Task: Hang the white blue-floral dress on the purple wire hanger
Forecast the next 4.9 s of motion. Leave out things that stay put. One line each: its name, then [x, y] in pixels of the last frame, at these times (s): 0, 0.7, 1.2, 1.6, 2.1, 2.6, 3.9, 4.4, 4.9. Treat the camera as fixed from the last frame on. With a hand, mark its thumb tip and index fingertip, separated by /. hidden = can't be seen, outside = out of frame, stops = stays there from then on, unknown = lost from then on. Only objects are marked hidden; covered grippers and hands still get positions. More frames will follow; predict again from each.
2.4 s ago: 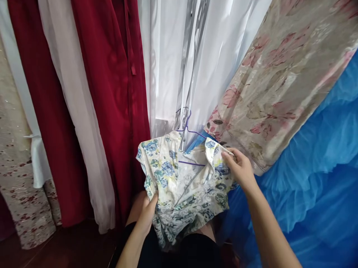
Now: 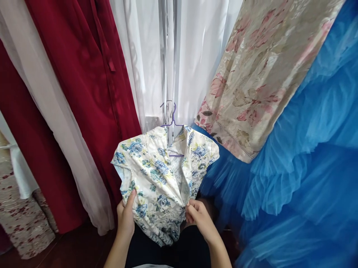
white blue-floral dress: [162, 185] [174, 176] [168, 174] [168, 177] [170, 172] [177, 182] [189, 199] [185, 216] [184, 220]
left hand: [135, 190]/[135, 189] [174, 207]/[172, 213] [175, 213]/[171, 220] [167, 144]/[169, 138] [143, 120]/[145, 123] [143, 171]/[142, 178] [198, 219]/[198, 221] [173, 214]/[175, 234] [145, 206]/[137, 212]
right hand: [185, 204]/[189, 217] [174, 203]/[175, 211] [171, 133]/[171, 140] [176, 143]/[177, 148] [173, 155]/[175, 160] [194, 183]/[194, 188] unknown

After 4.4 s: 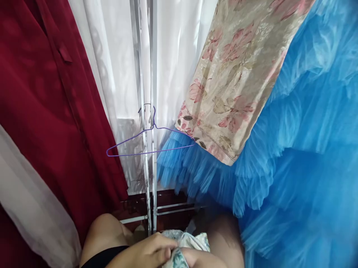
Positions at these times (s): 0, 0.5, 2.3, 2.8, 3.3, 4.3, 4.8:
white blue-floral dress: [186, 246] [185, 251] [152, 208] [166, 206] [159, 208] hidden hidden
left hand: [173, 252]/outside [131, 245]/[119, 259] [129, 153]/[133, 146] [119, 146]/[115, 149] [120, 152]/[114, 167] unknown
right hand: outside [212, 243]/[216, 242] [194, 166]/[199, 145] [201, 141]/[196, 151] [205, 144]/[192, 152] outside/[188, 217] [236, 237]/[194, 232]

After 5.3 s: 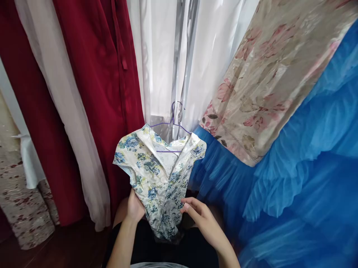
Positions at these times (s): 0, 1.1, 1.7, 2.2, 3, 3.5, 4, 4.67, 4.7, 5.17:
white blue-floral dress: [161, 179] [169, 175] [172, 177] [174, 180] [167, 173] [170, 164] [181, 192] [211, 203] [211, 199] [167, 181]
left hand: [150, 180]/[155, 176] [178, 194]/[183, 194] [171, 158]/[171, 162] [181, 136]/[180, 138] [170, 144]/[184, 133] [130, 120]/[129, 115] [166, 164]/[165, 163] [186, 210]/[182, 207] [185, 205]/[180, 203] [149, 162]/[150, 163]
right hand: [186, 202]/[181, 201] [180, 195]/[183, 200] [176, 205]/[182, 212] [191, 197]/[195, 207] [174, 144]/[175, 151] [171, 164]/[174, 169] [174, 196]/[176, 192] [218, 157]/[218, 160] [220, 152]/[220, 154] [186, 138]/[187, 142]

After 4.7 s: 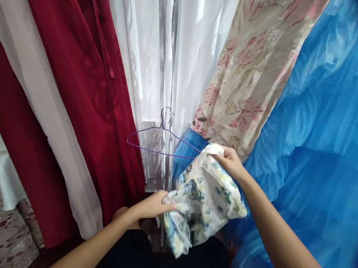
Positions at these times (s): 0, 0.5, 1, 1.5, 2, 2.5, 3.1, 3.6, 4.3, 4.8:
white blue-floral dress: [202, 201] [159, 187] [166, 193] [166, 177] [164, 186] [169, 176] [117, 220] [160, 179] [164, 185] [163, 186]
purple wire hanger: [162, 137] [162, 137] [162, 137] [159, 131] [160, 133] [144, 124] [145, 163] [167, 131] [172, 133] [172, 133]
left hand: [178, 209]/[174, 208] [140, 169]/[141, 170] [128, 172]/[126, 175] [130, 132]/[133, 129] [136, 136]/[132, 144] [132, 137]/[132, 139] [170, 162]/[170, 151] [148, 184]/[146, 179] [157, 208]/[155, 201] [152, 207]/[148, 197]
right hand: [208, 154]/[208, 156] [176, 143]/[178, 146] [186, 153]/[183, 155] [186, 148]/[180, 151] [206, 153]/[197, 156] [194, 145]/[188, 151] [180, 177]/[180, 155] [196, 159]/[196, 139] [167, 198]/[168, 212] [173, 205]/[175, 211]

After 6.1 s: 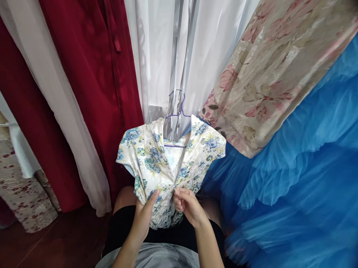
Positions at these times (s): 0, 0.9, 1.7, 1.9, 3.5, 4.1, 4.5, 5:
white blue-floral dress: [169, 170] [177, 164] [174, 163] [173, 163] [184, 165] [198, 190] [172, 216] [178, 190]
left hand: [157, 190]/[152, 179] [173, 199]/[174, 202] [175, 203]/[175, 209] [174, 205]/[173, 212] [143, 155]/[143, 158] [186, 174]/[189, 176] [179, 187]/[187, 186] unknown
right hand: [175, 191]/[179, 200] [180, 199]/[181, 205] [183, 180]/[182, 186] [182, 151]/[182, 158] [196, 161]/[193, 163] [195, 173]/[181, 173] [191, 202]/[168, 204] [200, 171]/[200, 170]

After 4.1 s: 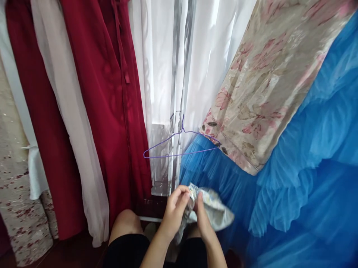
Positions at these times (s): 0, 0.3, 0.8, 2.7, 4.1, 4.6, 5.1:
white blue-floral dress: [202, 210] [175, 241] [181, 210] [172, 190] hidden hidden [161, 191]
purple wire hanger: [182, 141] [182, 141] [182, 141] [182, 141] hidden hidden [172, 137]
left hand: [189, 192]/[192, 195] [182, 207]/[191, 205] unknown
right hand: [198, 191]/[185, 191] [194, 224]/[172, 227] [203, 188]/[203, 187] [218, 151]/[211, 160] unknown

